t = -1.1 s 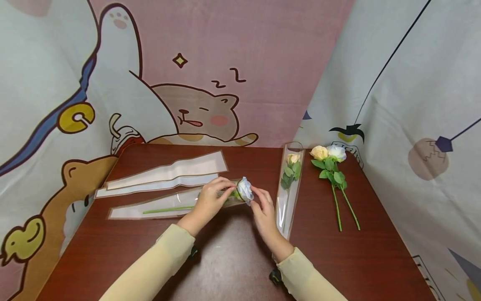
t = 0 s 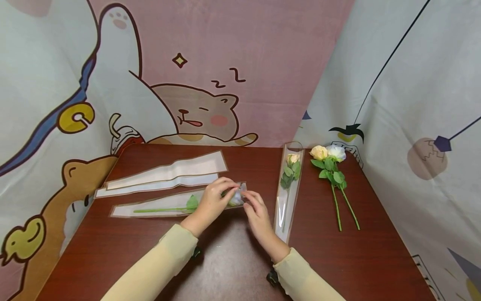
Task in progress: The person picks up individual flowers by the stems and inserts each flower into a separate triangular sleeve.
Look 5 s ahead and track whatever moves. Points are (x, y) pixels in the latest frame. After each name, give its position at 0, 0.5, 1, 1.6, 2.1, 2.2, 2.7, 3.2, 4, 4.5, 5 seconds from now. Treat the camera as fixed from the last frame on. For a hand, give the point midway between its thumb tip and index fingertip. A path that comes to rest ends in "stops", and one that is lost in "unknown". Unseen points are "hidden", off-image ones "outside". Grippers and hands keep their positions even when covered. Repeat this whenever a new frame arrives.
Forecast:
pale blue-white rose: (192, 205) (190, 205) (188, 205) (187, 204) (190, 204) (190, 204) (195, 203) (207, 201) (231, 181) (244, 171) (260, 168)
pale pink triangular sleeve: (179, 204) (179, 204) (180, 203) (181, 203) (183, 202) (182, 203) (183, 201) (195, 203) (220, 189) (242, 184) (258, 181)
left hand: (240, 188) (240, 188) (241, 188) (241, 188) (243, 189) (243, 189) (229, 180) (215, 186) (227, 168) (234, 167) (250, 191)
right hand: (245, 199) (243, 198) (241, 199) (248, 211) (243, 206) (244, 206) (247, 206) (253, 200) (242, 181) (258, 161) (272, 155)

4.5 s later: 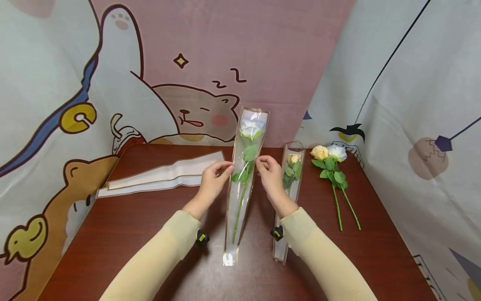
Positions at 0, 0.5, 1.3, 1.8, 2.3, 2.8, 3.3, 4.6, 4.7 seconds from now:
pale blue-white rose: (245, 171) (261, 168) (272, 184) stops
pale pink triangular sleeve: (243, 184) (259, 181) (268, 201) stops
left hand: (235, 167) (251, 191) (261, 197) (262, 198) (238, 184) (197, 177) (189, 186) (193, 189) (193, 188)
right hand: (259, 160) (273, 154) (284, 171) (286, 172) (276, 164) (243, 171) (231, 175) (225, 183) (224, 183)

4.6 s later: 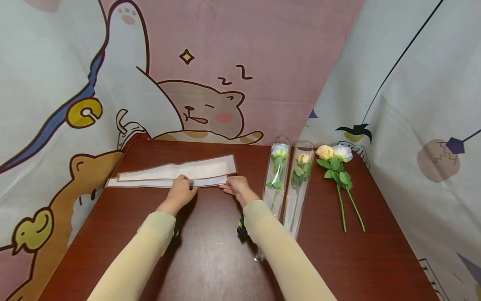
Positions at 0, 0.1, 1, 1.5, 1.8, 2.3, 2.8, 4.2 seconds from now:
pale blue triangular sleeve: (171, 183) (171, 182) (176, 184) (177, 186) (177, 186) (179, 191) (180, 196) (182, 198)
left hand: (197, 186) (196, 185) (218, 185) (223, 185) (224, 187) (227, 186) (230, 190) (233, 194)
right hand: (228, 181) (228, 181) (230, 183) (229, 178) (230, 181) (229, 184) (233, 191) (236, 196)

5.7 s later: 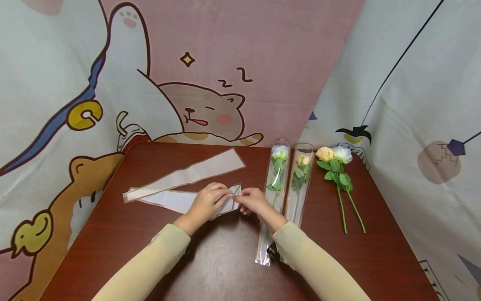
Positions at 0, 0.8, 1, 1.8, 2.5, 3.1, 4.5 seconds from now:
peach-yellow rose: (341, 181) (341, 181) (341, 181) (341, 181) (342, 180) (347, 166) (334, 177)
right hand: (238, 201) (240, 203) (242, 198) (342, 197) (361, 206) (353, 186) (300, 179)

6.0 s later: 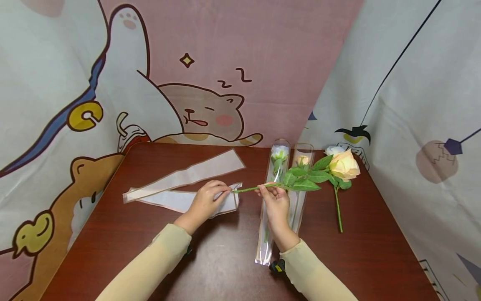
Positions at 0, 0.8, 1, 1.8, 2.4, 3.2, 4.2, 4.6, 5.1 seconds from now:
pale blue triangular sleeve: (182, 201) (184, 200) (185, 198) (187, 197) (189, 196) (190, 194) (191, 194) stops
peach-yellow rose: (301, 180) (292, 180) (292, 181) (291, 184) (290, 184) (289, 189) (288, 187) (288, 184) (285, 182)
right hand: (264, 186) (256, 187) (256, 187) (255, 190) (253, 190) (251, 191) (252, 190) stops

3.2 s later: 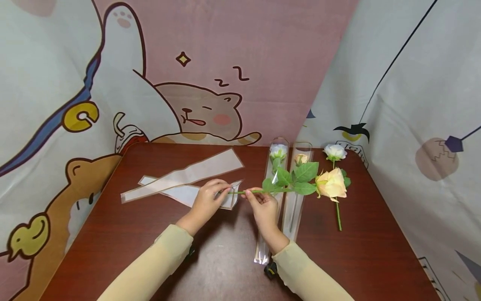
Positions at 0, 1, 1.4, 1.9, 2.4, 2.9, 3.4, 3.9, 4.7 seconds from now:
peach-yellow rose: (288, 188) (286, 186) (287, 184) (283, 182) (284, 185) (289, 185) (284, 192) (278, 189) (274, 186)
right hand: (250, 191) (250, 189) (253, 187) (252, 186) (259, 186) (263, 184) (255, 186) stops

